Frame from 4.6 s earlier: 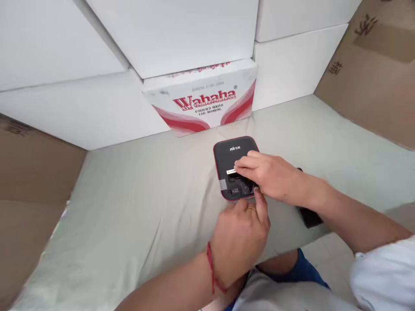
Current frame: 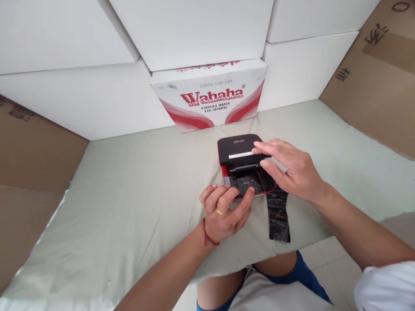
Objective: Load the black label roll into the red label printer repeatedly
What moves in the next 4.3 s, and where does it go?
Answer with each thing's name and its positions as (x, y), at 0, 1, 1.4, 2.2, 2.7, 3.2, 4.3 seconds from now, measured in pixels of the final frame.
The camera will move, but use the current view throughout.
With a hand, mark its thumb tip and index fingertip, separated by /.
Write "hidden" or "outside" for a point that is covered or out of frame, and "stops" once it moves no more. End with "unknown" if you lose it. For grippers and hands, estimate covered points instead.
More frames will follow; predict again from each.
black label roll: (278, 214) (278, 214) (278, 214) (278, 214) (278, 214) (293, 200) (240, 167)
black label roll: (246, 180) (245, 182) (245, 182) (254, 170) (301, 195) (299, 221) (299, 221)
left hand: (242, 199)/(252, 192) (224, 179)/(210, 152) (229, 180)/(211, 147) (228, 179)/(221, 151) (228, 179)/(221, 151) (226, 178)/(214, 151) (254, 205)/(267, 194)
right hand: (261, 162)/(250, 148) (263, 193)/(251, 186) (263, 202)/(251, 197) (259, 160)/(252, 153) (293, 175)/(286, 172) (281, 195)/(266, 179) (249, 125)/(241, 114)

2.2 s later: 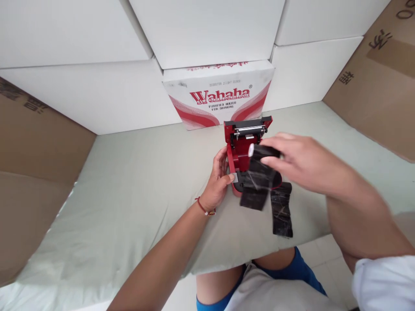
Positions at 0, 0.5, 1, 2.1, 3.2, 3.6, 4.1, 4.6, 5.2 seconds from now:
black label roll: (281, 209) (281, 209) (300, 193) (246, 163) (253, 176) (256, 178) (256, 178) (246, 164) (249, 163)
black label roll: (261, 166) (303, 193) (304, 213) stops
left hand: (235, 175)/(228, 148) (235, 174)/(227, 148) (233, 174)/(221, 148) (259, 200)/(273, 189) (257, 205)/(269, 189) (231, 174)/(216, 146) (236, 176)/(223, 147) (234, 176)/(226, 148) (235, 175)/(229, 151)
right hand: (266, 156)/(258, 150) (296, 174)/(289, 171) (288, 189)/(272, 174) (259, 123)/(251, 112) (274, 167)/(260, 168) (280, 194)/(260, 189) (274, 178)/(257, 174) (252, 157)/(248, 157) (254, 157)/(249, 153)

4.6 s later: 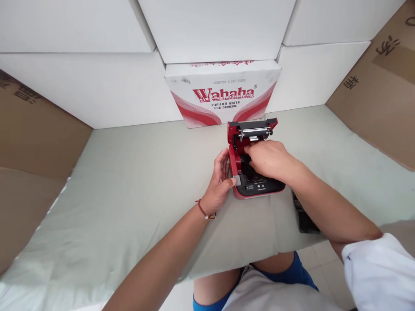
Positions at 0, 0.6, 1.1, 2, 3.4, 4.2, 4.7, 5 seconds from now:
black label roll: (248, 166) (250, 165) (252, 162) (285, 210) (279, 224) stops
black label roll: (305, 218) (305, 218) (305, 218) (305, 218) (255, 165) (255, 166) (257, 182) (256, 182)
left hand: (237, 178)/(229, 149) (237, 177)/(232, 152) (238, 178)/(234, 153) (237, 177)/(234, 154) (236, 176)/(230, 153) (255, 202)/(274, 192) (250, 199)/(261, 194) (250, 199)/(261, 194)
right hand: (254, 159)/(250, 159) (257, 159)/(251, 154) (258, 156)/(251, 150) (296, 199)/(287, 191) (259, 158)/(251, 152) (268, 125)/(259, 115) (276, 168)/(264, 164) (274, 170)/(265, 170)

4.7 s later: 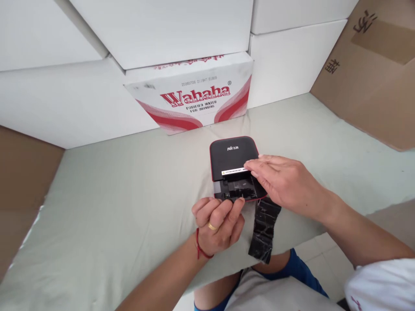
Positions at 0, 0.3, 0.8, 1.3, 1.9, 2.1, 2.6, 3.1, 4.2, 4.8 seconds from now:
black label roll: (265, 226) (265, 226) (265, 226) (265, 226) (265, 226) (265, 226) (265, 226) (277, 228) (231, 171) (237, 171)
black label roll: (239, 187) (238, 188) (233, 188) (233, 188) (235, 169) (235, 169) (294, 201) (300, 233) stops
left hand: (233, 207)/(243, 201) (233, 207)/(243, 201) (210, 186)/(196, 162) (219, 184)/(202, 154) (217, 185)/(212, 160) (217, 185)/(212, 160) (216, 184)/(213, 160) (216, 184)/(213, 161) (216, 184)/(212, 162) (246, 212)/(260, 196)
right hand: (254, 172)/(243, 169) (254, 173)/(247, 174) (251, 201)/(242, 195) (256, 207)/(246, 202) (240, 158)/(237, 162) (240, 163)/(236, 158) (292, 182)/(285, 176) (277, 218)/(262, 211) (251, 202)/(234, 189) (266, 194)/(249, 184)

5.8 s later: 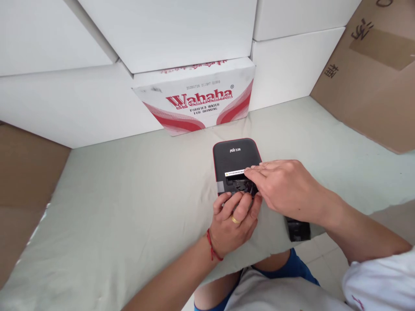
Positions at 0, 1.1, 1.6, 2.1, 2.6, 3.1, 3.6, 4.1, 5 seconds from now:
black label roll: (239, 185) (242, 189) (236, 172) (242, 171) (269, 183) (270, 202) stops
black label roll: (298, 229) (298, 229) (298, 229) (298, 229) (298, 229) (290, 210) (241, 182) (235, 167) (242, 186)
left hand: (250, 210)/(261, 198) (223, 180)/(206, 148) (223, 183)/(214, 152) (222, 182)/(213, 155) (220, 182)/(215, 156) (220, 182)/(216, 155) (221, 182)/(216, 156) (225, 192)/(219, 170) (232, 204)/(246, 200)
right hand: (260, 183)/(250, 182) (266, 214)/(243, 214) (244, 165)/(233, 166) (249, 169)/(246, 160) (276, 166)/(269, 158) (293, 191)/(287, 189) (248, 164)/(243, 159) (237, 156)/(234, 155) (255, 174)/(245, 171)

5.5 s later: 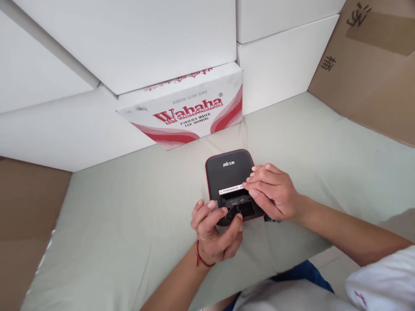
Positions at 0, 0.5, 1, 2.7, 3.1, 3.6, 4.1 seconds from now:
black label roll: (270, 217) (270, 217) (270, 217) hidden (234, 179) (231, 180) (239, 202)
black label roll: (236, 205) (301, 235) stops
left hand: (231, 223)/(242, 219) (213, 203)/(198, 173) (214, 201)/(204, 168) (213, 200)/(210, 170) (230, 232)/(216, 200) (239, 231)/(242, 214) (236, 226)/(245, 216)
right hand: (253, 191)/(241, 193) (258, 230)/(243, 214) (238, 192)/(236, 195) unknown

